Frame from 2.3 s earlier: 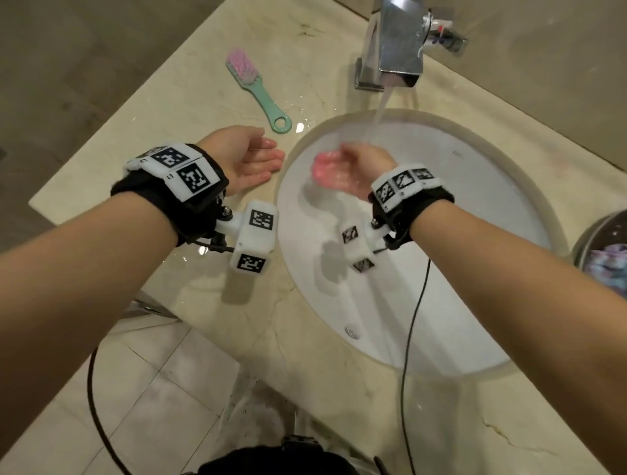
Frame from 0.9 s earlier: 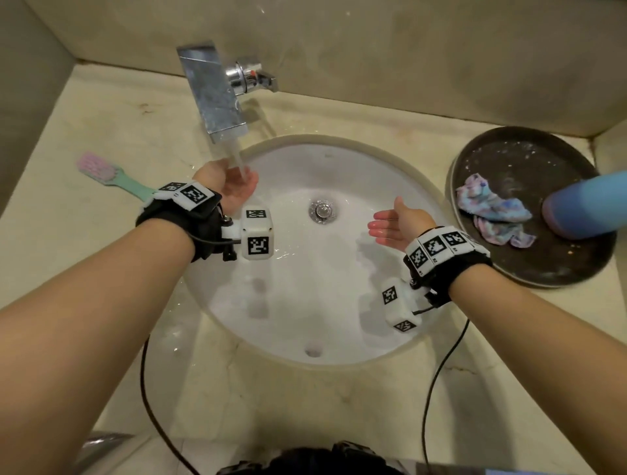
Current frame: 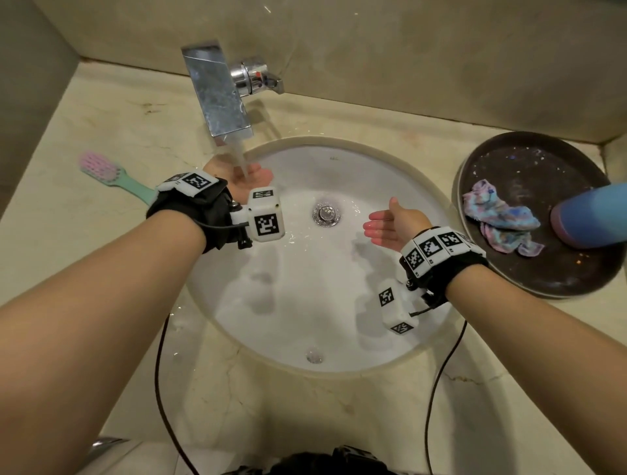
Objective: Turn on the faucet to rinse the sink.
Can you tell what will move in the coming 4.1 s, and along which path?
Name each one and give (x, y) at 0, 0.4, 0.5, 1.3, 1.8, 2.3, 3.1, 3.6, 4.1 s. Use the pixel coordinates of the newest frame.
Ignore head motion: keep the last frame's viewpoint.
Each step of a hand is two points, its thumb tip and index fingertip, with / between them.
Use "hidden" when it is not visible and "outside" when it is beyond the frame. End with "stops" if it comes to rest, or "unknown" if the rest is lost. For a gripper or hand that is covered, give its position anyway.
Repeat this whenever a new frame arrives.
right hand: (391, 198)/(369, 218) (391, 195)/(370, 216) (391, 195)/(370, 214) (389, 191)/(369, 210) (389, 192)/(369, 211) (380, 190)/(360, 209) (287, 189)/(259, 208) unknown

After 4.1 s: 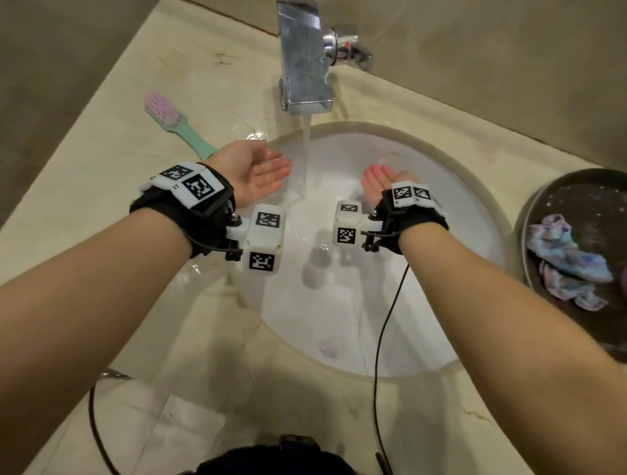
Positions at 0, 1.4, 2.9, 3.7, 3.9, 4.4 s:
left hand: (266, 146)/(281, 154) (252, 137)/(275, 155) (250, 130)/(269, 140) (247, 117)/(266, 129) (255, 125)/(273, 135) (283, 130)/(299, 140)
right hand: (398, 173)/(388, 170) (375, 172)/(340, 181) (398, 142)/(384, 147) (359, 66)/(356, 50) (369, 57)/(366, 46) (401, 66)/(393, 61)

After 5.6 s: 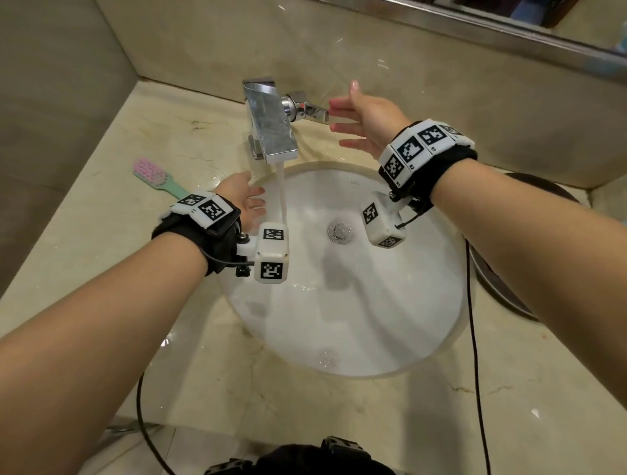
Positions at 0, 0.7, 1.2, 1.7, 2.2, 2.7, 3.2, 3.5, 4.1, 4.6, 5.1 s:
left hand: (252, 175)/(265, 193) (256, 176)/(276, 190) (260, 176)/(282, 193) (268, 175)/(287, 193) (273, 181)/(287, 188) (292, 200)/(295, 194) (340, 319)/(335, 343) (312, 262)/(315, 279) (281, 185)/(287, 189) (348, 315)/(348, 342) (307, 237)/(313, 254)
right hand: (351, 84)/(329, 104) (351, 86)/(328, 106) (360, 90)/(336, 112) (367, 94)/(342, 117) (364, 104)/(341, 129) (384, 145)/(362, 165) (376, 186)/(357, 208) (380, 195)/(362, 215) (395, 200)/(375, 217) (399, 209)/(380, 227) (401, 215)/(382, 233)

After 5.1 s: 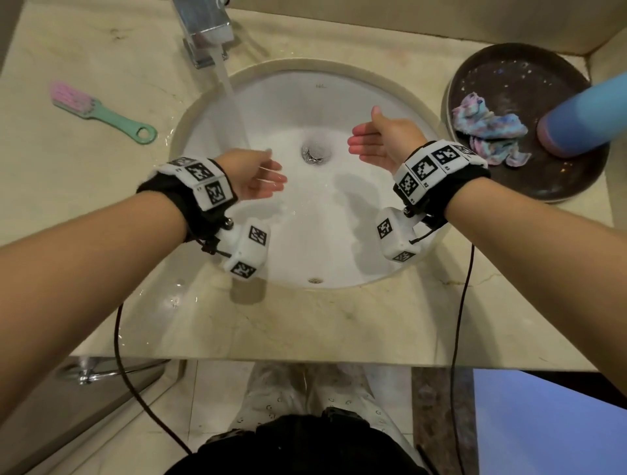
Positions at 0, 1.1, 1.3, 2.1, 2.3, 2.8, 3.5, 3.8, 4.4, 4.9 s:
left hand: (272, 153)/(282, 170) (219, 93)/(238, 119) (219, 88)/(238, 116) (217, 85)/(240, 106) (219, 84)/(243, 107) (219, 71)/(240, 92) (187, 97)/(219, 115) (160, 106)/(188, 118) (169, 99)/(195, 112) (173, 94)/(200, 107)
right hand: (373, 107)/(354, 132) (356, 59)/(339, 87) (356, 55)/(339, 83) outside (308, 7)/outside (348, 37)/(334, 38) (287, 35)/(279, 45) (277, 7)/(280, 5) (264, 9)/(252, 8) (265, 7)/outside

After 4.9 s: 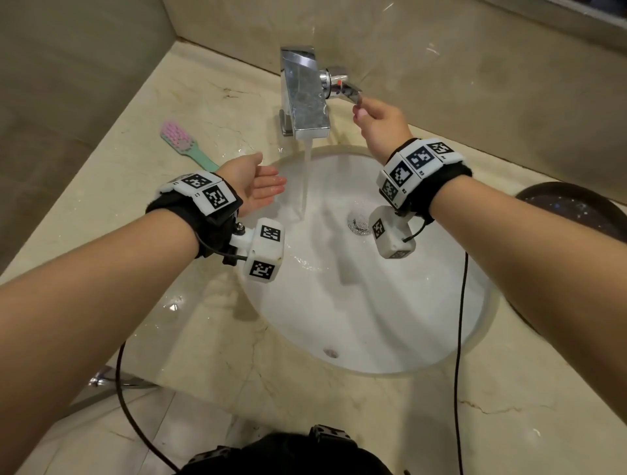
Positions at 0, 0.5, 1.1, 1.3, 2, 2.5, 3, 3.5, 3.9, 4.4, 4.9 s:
left hand: (259, 155)/(278, 172) (286, 156)/(307, 178) (309, 137)/(328, 158) (305, 139)/(334, 161) (309, 153)/(335, 160) (317, 158)/(343, 171) (325, 159)/(351, 171) (319, 155)/(346, 167) (295, 161)/(308, 174) (260, 167)/(276, 178) (201, 189)/(219, 197)
right hand: (359, 110)/(351, 100) (416, 158)/(415, 155) (432, 172)/(426, 170) (430, 171)/(421, 170) (434, 174)/(426, 173) (437, 179)/(429, 180) (432, 177)/(424, 177) (431, 177)/(427, 178) (431, 172)/(424, 174) (368, 167)/(353, 180) (300, 163)/(295, 159)

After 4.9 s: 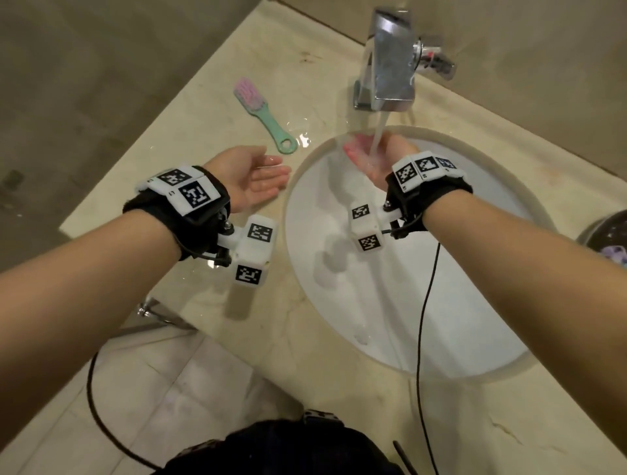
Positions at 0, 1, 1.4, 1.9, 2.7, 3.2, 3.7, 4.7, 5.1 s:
left hand: (265, 150)/(281, 161) (303, 169)/(316, 176) (293, 171)/(305, 181) (329, 184)/(340, 196) (368, 137)/(374, 164) (364, 130)/(391, 154) (363, 141)/(387, 151) (365, 135)/(372, 158) (364, 134)/(378, 155)
right hand: (366, 140)/(363, 134) (399, 153)/(377, 159) (387, 146)/(375, 143) (373, 286)/(373, 309) (471, 209)/(446, 221) (500, 221)/(468, 231) (492, 210)/(470, 221) (498, 198)/(473, 210) (512, 203)/(484, 216)

